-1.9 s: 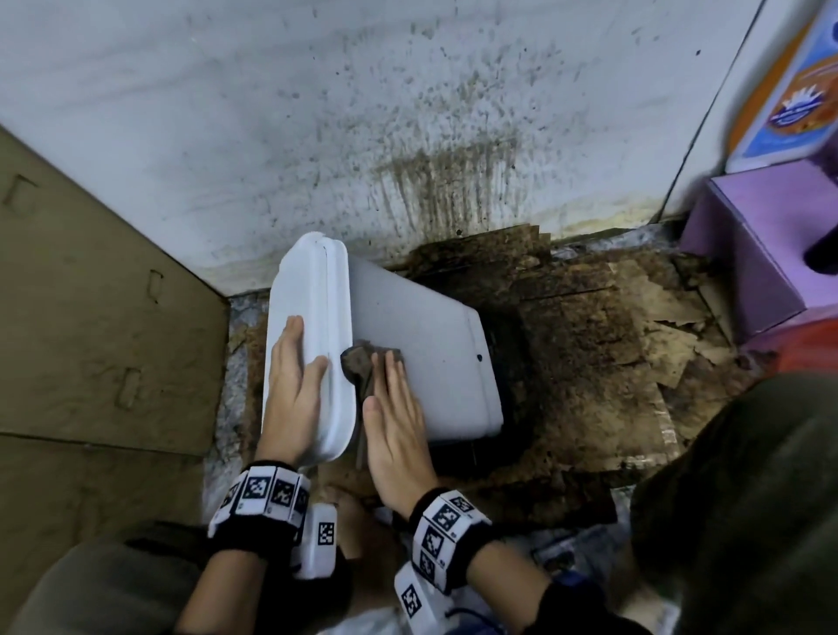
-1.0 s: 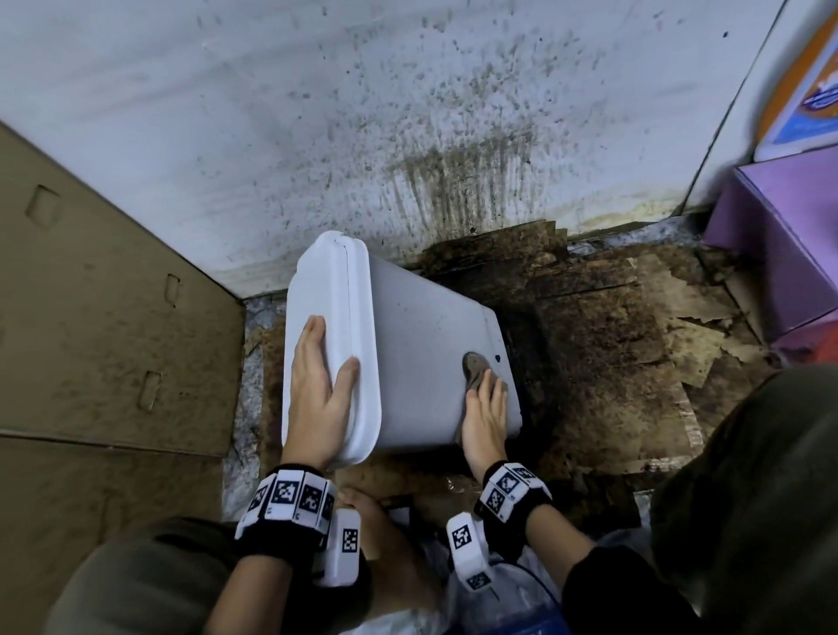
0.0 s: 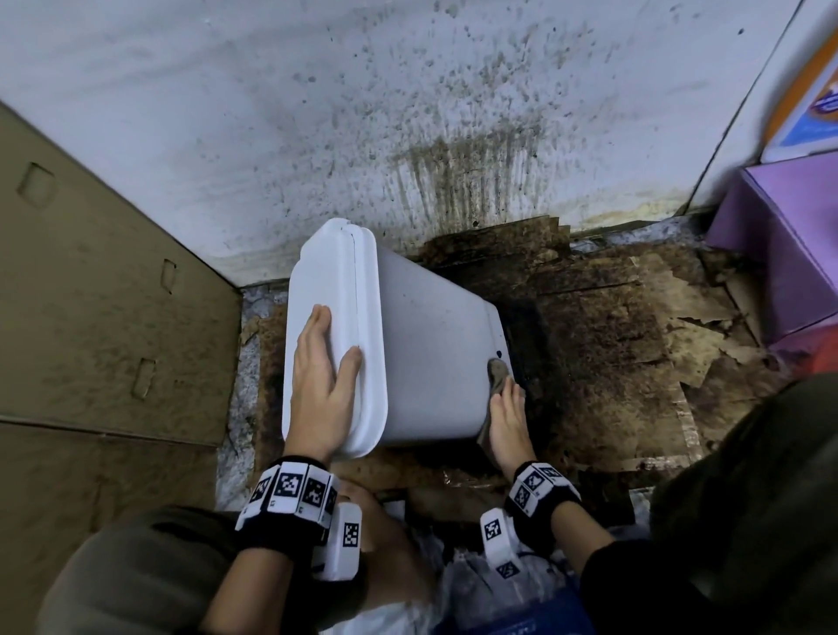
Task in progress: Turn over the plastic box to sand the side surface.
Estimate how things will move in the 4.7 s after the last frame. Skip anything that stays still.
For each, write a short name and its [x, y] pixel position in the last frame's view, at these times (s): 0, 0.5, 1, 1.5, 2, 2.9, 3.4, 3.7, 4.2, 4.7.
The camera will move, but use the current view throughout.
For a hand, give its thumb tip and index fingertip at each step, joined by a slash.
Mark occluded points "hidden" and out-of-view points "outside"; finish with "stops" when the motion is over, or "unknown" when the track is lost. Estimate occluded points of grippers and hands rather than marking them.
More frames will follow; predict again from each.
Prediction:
folded grey-brown sandpaper: [496, 377] [406, 361] [449, 354] [489, 358] [410, 342] [417, 342] [463, 356] [499, 368] [441, 345] [400, 287]
left hand: [352, 348]/[324, 309] [360, 349]/[327, 307] [359, 349]/[329, 307] [368, 347]/[336, 306] [374, 348]/[338, 305] [384, 350]/[341, 303] [378, 349]/[340, 305] [378, 350]/[341, 307] [378, 345]/[345, 304] [366, 348]/[331, 307]
right hand: [497, 394]/[506, 383] [408, 397]/[410, 353] [455, 380]/[464, 347] [490, 378]/[500, 357] [418, 369]/[423, 331] [424, 370]/[429, 333] [469, 381]/[476, 350] [496, 388]/[506, 369] [441, 368]/[451, 339] [400, 316]/[403, 278]

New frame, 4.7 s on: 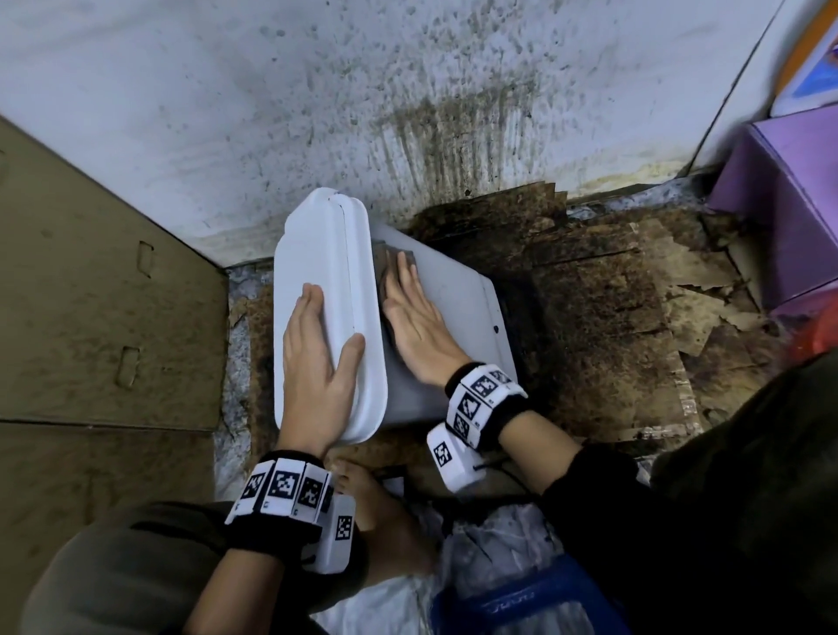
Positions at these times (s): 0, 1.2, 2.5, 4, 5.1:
folded grey-brown sandpaper: [388, 264] [408, 265] [451, 265] [417, 267] [404, 329]
right hand: [389, 295]/[391, 255] [403, 297]/[413, 260] [454, 294]/[462, 269] [415, 301]/[423, 266] [404, 371]/[406, 325]

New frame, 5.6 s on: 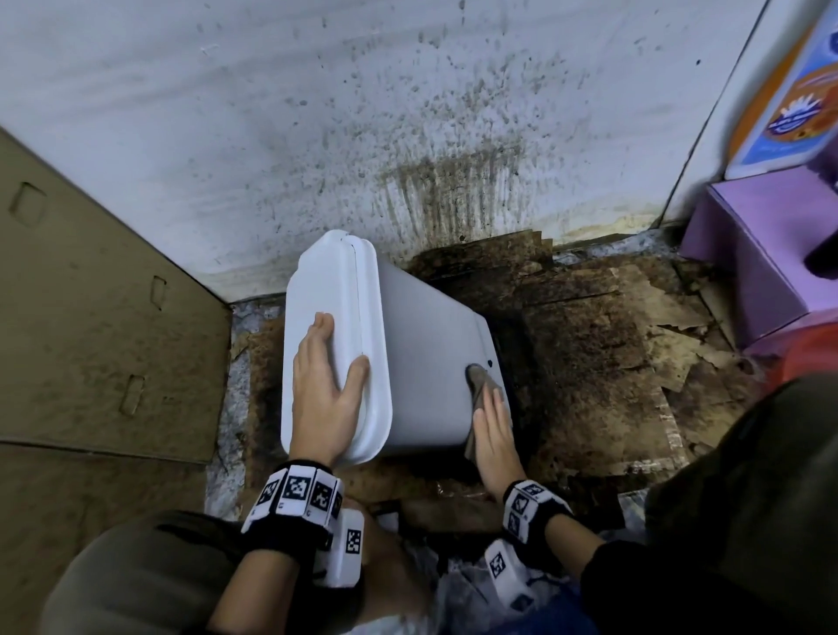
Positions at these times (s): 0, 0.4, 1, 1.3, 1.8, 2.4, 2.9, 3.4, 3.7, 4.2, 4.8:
folded grey-brown sandpaper: [478, 385] [455, 365] [389, 269] [400, 304] [461, 366] [463, 371] [406, 379] [467, 379] [414, 365] [395, 355] [442, 315]
left hand: [359, 357]/[329, 317] [367, 355]/[333, 315] [367, 350]/[331, 312] [364, 354]/[331, 314] [362, 357]/[330, 317] [355, 359]/[326, 319] [352, 360]/[322, 321] [339, 351]/[328, 313] [337, 351]/[327, 314] [345, 349]/[335, 312] [417, 336]/[398, 296]
right hand: [476, 413]/[480, 387] [446, 381]/[459, 363] [395, 256]/[402, 253] [405, 339]/[408, 307] [464, 397]/[469, 364] [455, 390]/[468, 370] [416, 425]/[418, 379] [465, 409]/[467, 389] [411, 402]/[420, 364] [412, 389]/[405, 360] [447, 337]/[453, 304]

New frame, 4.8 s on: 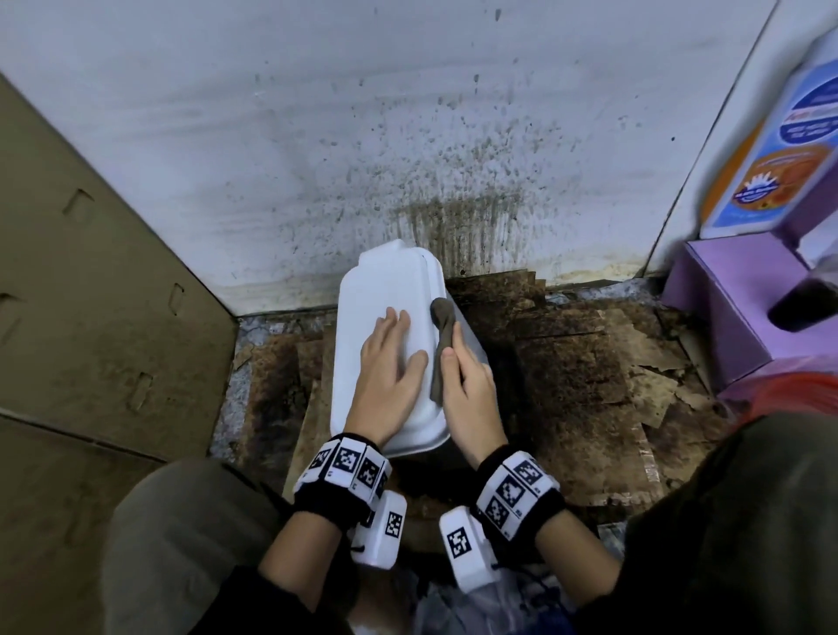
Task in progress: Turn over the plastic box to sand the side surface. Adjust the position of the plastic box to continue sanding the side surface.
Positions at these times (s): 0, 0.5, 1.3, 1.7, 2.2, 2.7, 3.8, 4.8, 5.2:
grey plastic box with white lid: [401, 354] [442, 352] [467, 361] [466, 372] [453, 369] [452, 367] [467, 369] stops
folded grey-brown sandpaper: [443, 330] [500, 317] [532, 334] [531, 363] [521, 323] [527, 285] [560, 322] [603, 308] [588, 321]
left hand: [419, 346]/[405, 311] [448, 340]/[462, 314] [448, 362]/[418, 374] [432, 364]/[420, 356] [419, 366]/[407, 359] [426, 399]/[401, 371] [403, 369]/[382, 340] [399, 355]/[377, 314] [394, 348]/[369, 317]
right hand: [446, 348]/[453, 322] [506, 332]/[508, 306] [494, 349]/[527, 325] [491, 379]/[548, 350] [483, 335]/[535, 306] [485, 289]/[536, 260] [524, 314]/[590, 303] [565, 304]/[617, 294] [556, 313]/[609, 305]

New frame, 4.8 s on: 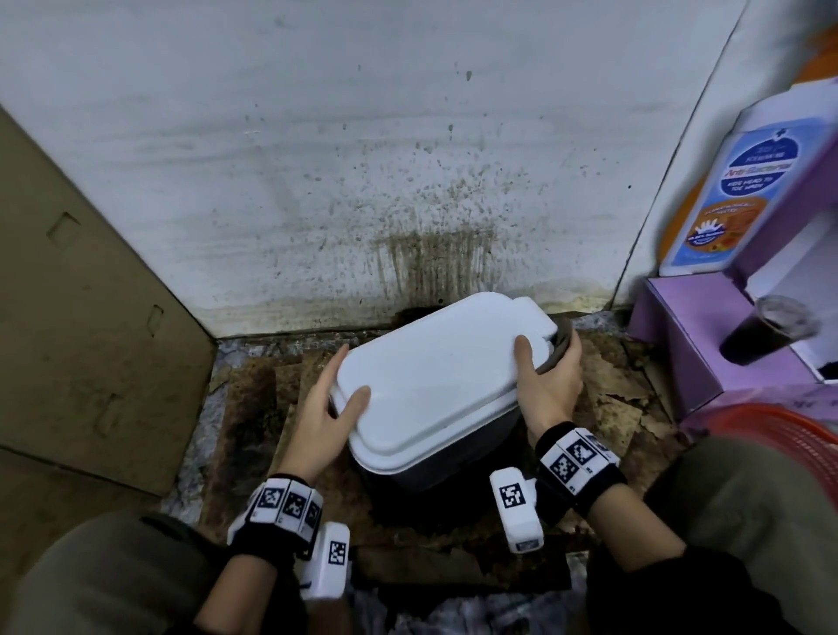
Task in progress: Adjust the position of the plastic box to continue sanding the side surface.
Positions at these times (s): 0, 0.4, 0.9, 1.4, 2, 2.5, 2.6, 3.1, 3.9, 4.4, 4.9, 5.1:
grey plastic box with white lid: [443, 395] [439, 394] [434, 393] [445, 392] [448, 400] [417, 401] [410, 400] [383, 401] [364, 394] stops
folded grey-brown sandpaper: [560, 340] [547, 352] [544, 318] [566, 355] [573, 358] [535, 350] [529, 350] [479, 353] [424, 347] [382, 353] [383, 345] [399, 357]
left hand: [368, 382]/[349, 341] [363, 375]/[342, 344] [371, 397]/[332, 366] [362, 371]/[340, 336] [356, 373]/[340, 345] [429, 368]/[420, 340] [443, 367]/[423, 334] [443, 341]/[402, 316] [377, 338]/[341, 308] [348, 338]/[315, 305] stops
right hand: [525, 336]/[574, 328] [517, 344]/[566, 338] [522, 313]/[539, 305] [538, 342]/[573, 332] [583, 370]/[583, 352] [547, 362]/[540, 342] [541, 360]/[535, 340] [465, 361]/[477, 330] [425, 359]/[431, 329] [372, 375]/[379, 334] [376, 382]/[383, 338] [405, 386]/[412, 350]

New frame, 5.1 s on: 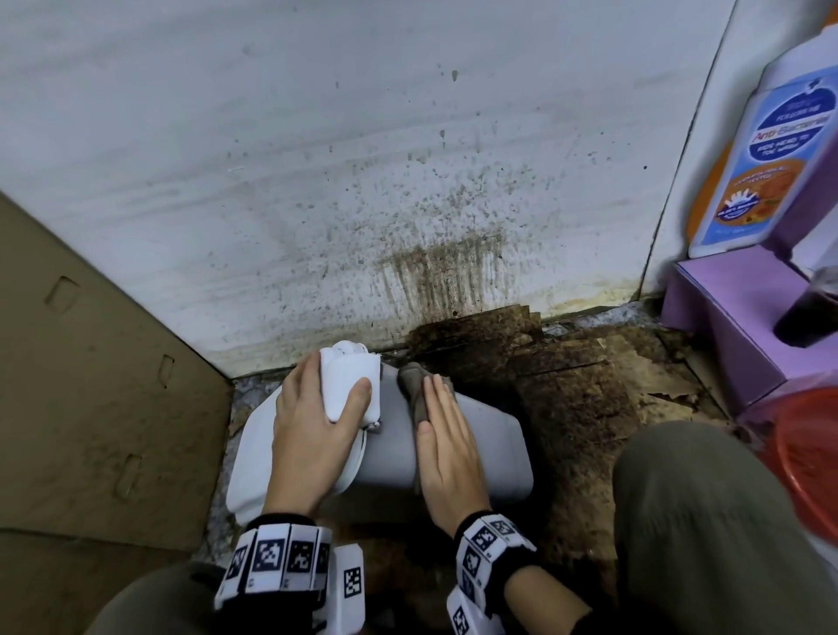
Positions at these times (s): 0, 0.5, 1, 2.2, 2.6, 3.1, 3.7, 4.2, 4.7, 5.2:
folded grey-brown sandpaper: [416, 390] [468, 405] [399, 396] [390, 395] [484, 413] [407, 391] [453, 401] [400, 391] [438, 398] [458, 406]
left hand: [358, 384]/[318, 346] [349, 385]/[314, 350] [339, 388]/[308, 353] stops
right hand: [427, 423]/[430, 380] [472, 428]/[480, 398] [413, 430]/[412, 385] [396, 428]/[401, 381] [487, 431]/[496, 406] [406, 421]/[421, 378] [457, 425]/[466, 391] [405, 420]/[413, 377] [448, 427]/[452, 390] [460, 427]/[472, 394]

